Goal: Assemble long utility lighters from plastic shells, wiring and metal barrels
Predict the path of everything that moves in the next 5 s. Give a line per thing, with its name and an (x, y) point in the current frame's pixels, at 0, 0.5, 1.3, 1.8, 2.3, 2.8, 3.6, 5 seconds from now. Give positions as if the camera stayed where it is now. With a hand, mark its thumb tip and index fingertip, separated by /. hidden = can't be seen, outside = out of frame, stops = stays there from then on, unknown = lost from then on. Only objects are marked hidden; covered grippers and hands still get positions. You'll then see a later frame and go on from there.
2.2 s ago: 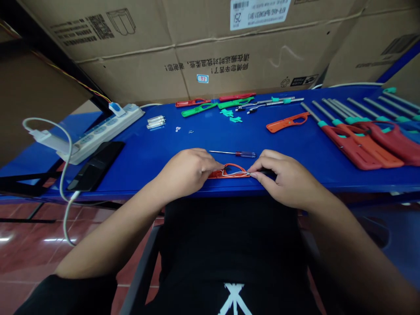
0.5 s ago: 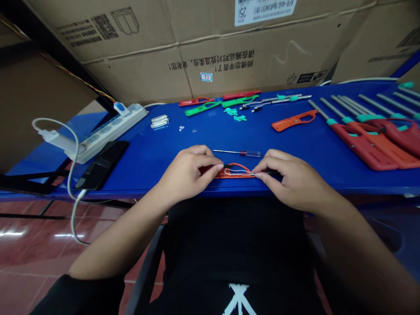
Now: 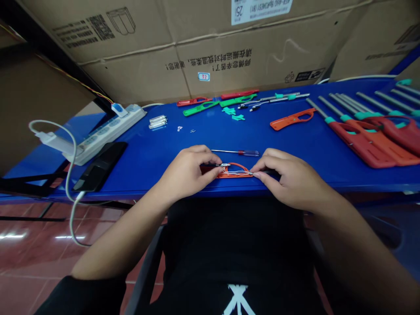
left hand: (222, 168)/(224, 165) (223, 166)/(223, 165) (223, 165)/(226, 166) (220, 163)/(224, 164) (223, 170)/(222, 170) (222, 170)/(221, 167) (233, 169)/(238, 171) (228, 171)/(230, 170)

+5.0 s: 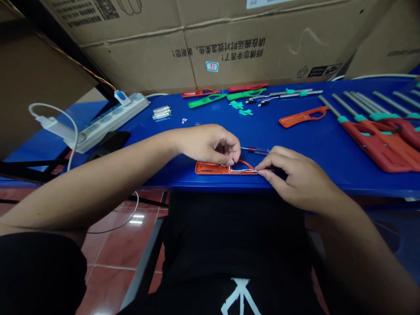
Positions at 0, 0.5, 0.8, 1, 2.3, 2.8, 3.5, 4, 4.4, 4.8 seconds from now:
left hand: (234, 167)/(235, 166) (223, 165)/(227, 162) (228, 162)/(238, 156) (229, 159)/(237, 159) (229, 164)/(239, 169) (229, 165)/(230, 168) (229, 175)/(236, 174) (230, 173)/(237, 173) (231, 178)/(238, 174) (230, 178)/(235, 175)
right hand: (263, 169)/(258, 171) (263, 170)/(259, 171) (263, 169)/(259, 172) (263, 169)/(259, 172) (262, 171)/(258, 172) (263, 171)/(257, 173) (261, 172)/(256, 174) (250, 176)/(246, 175) (249, 175)/(245, 176) (245, 175)/(246, 176)

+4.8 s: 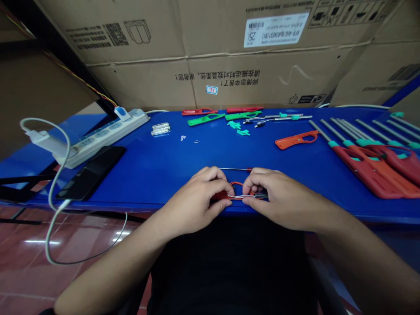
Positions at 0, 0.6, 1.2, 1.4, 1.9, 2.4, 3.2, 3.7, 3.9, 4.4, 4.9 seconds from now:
left hand: (230, 201)/(235, 198) (230, 201)/(232, 197) (228, 202)/(234, 199) (228, 199)/(233, 201) (229, 200)/(234, 201) (228, 201)/(234, 200) (229, 201)/(236, 201) (236, 199)/(236, 200) (235, 196)/(233, 201) (238, 198)/(237, 203) (226, 206)/(237, 202)

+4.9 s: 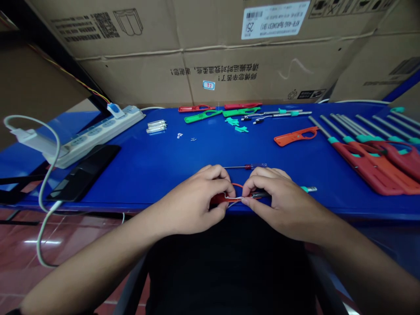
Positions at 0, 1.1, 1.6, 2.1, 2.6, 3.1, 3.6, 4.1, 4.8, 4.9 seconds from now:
left hand: (223, 205)/(234, 201) (233, 203)/(230, 200) (230, 204)/(233, 202) (229, 203)/(230, 202) (223, 209)/(229, 201) (222, 212)/(228, 202) (224, 212)/(228, 207) (225, 210)/(227, 207) (221, 215)/(229, 200) (221, 215)/(230, 200)
right hand: (246, 198)/(245, 198) (247, 198)/(243, 202) (247, 199)/(244, 203) (245, 197)/(242, 202) (247, 198)/(243, 203) (246, 199)/(242, 203) (246, 200)/(243, 204) (245, 201)/(243, 206) (246, 202)/(237, 205) (246, 204)/(238, 205)

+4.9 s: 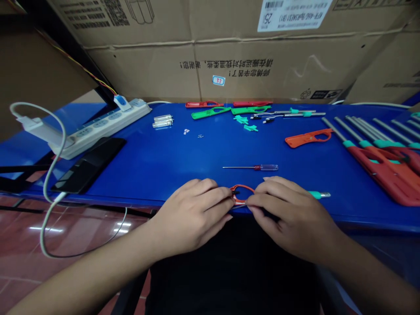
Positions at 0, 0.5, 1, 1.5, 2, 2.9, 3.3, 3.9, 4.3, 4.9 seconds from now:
left hand: (228, 217)/(238, 201) (234, 209)/(238, 205) (236, 204)/(237, 205) (236, 203)/(237, 205) (236, 202)/(236, 204) (235, 205)/(238, 205) (237, 207)/(239, 208) (236, 205)/(239, 209) (236, 207)/(237, 208) (235, 211)/(239, 210)

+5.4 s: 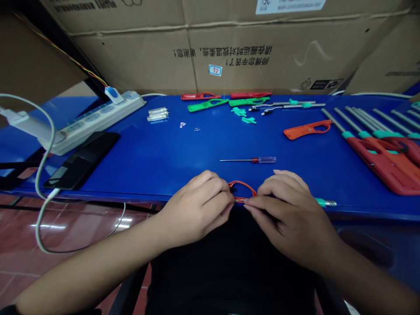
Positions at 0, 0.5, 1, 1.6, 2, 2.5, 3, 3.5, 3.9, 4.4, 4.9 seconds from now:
open orange lighter shell with wiring and metal barrel: (245, 196) (243, 195) (242, 194) (240, 193) (240, 195) (238, 194) (240, 190) (239, 188) (240, 187) (241, 188) (245, 189)
left hand: (231, 205)/(235, 203) (230, 200)/(240, 199) (220, 196)/(237, 198) (215, 197)/(233, 196) (219, 195)/(238, 179) (209, 202)/(231, 187) (214, 196)/(218, 180) (216, 195)/(227, 185) (215, 194)/(229, 182) (214, 195)/(229, 185) (212, 194)/(229, 180)
right hand: (253, 204)/(245, 207) (252, 199)/(245, 200) (251, 199)/(247, 202) (251, 196)/(238, 201) (243, 199)/(238, 203) (243, 197)/(241, 204) (248, 194)/(242, 198) (240, 193)/(232, 188) (247, 193)/(237, 178) (247, 192)/(235, 181) (278, 169)/(269, 166)

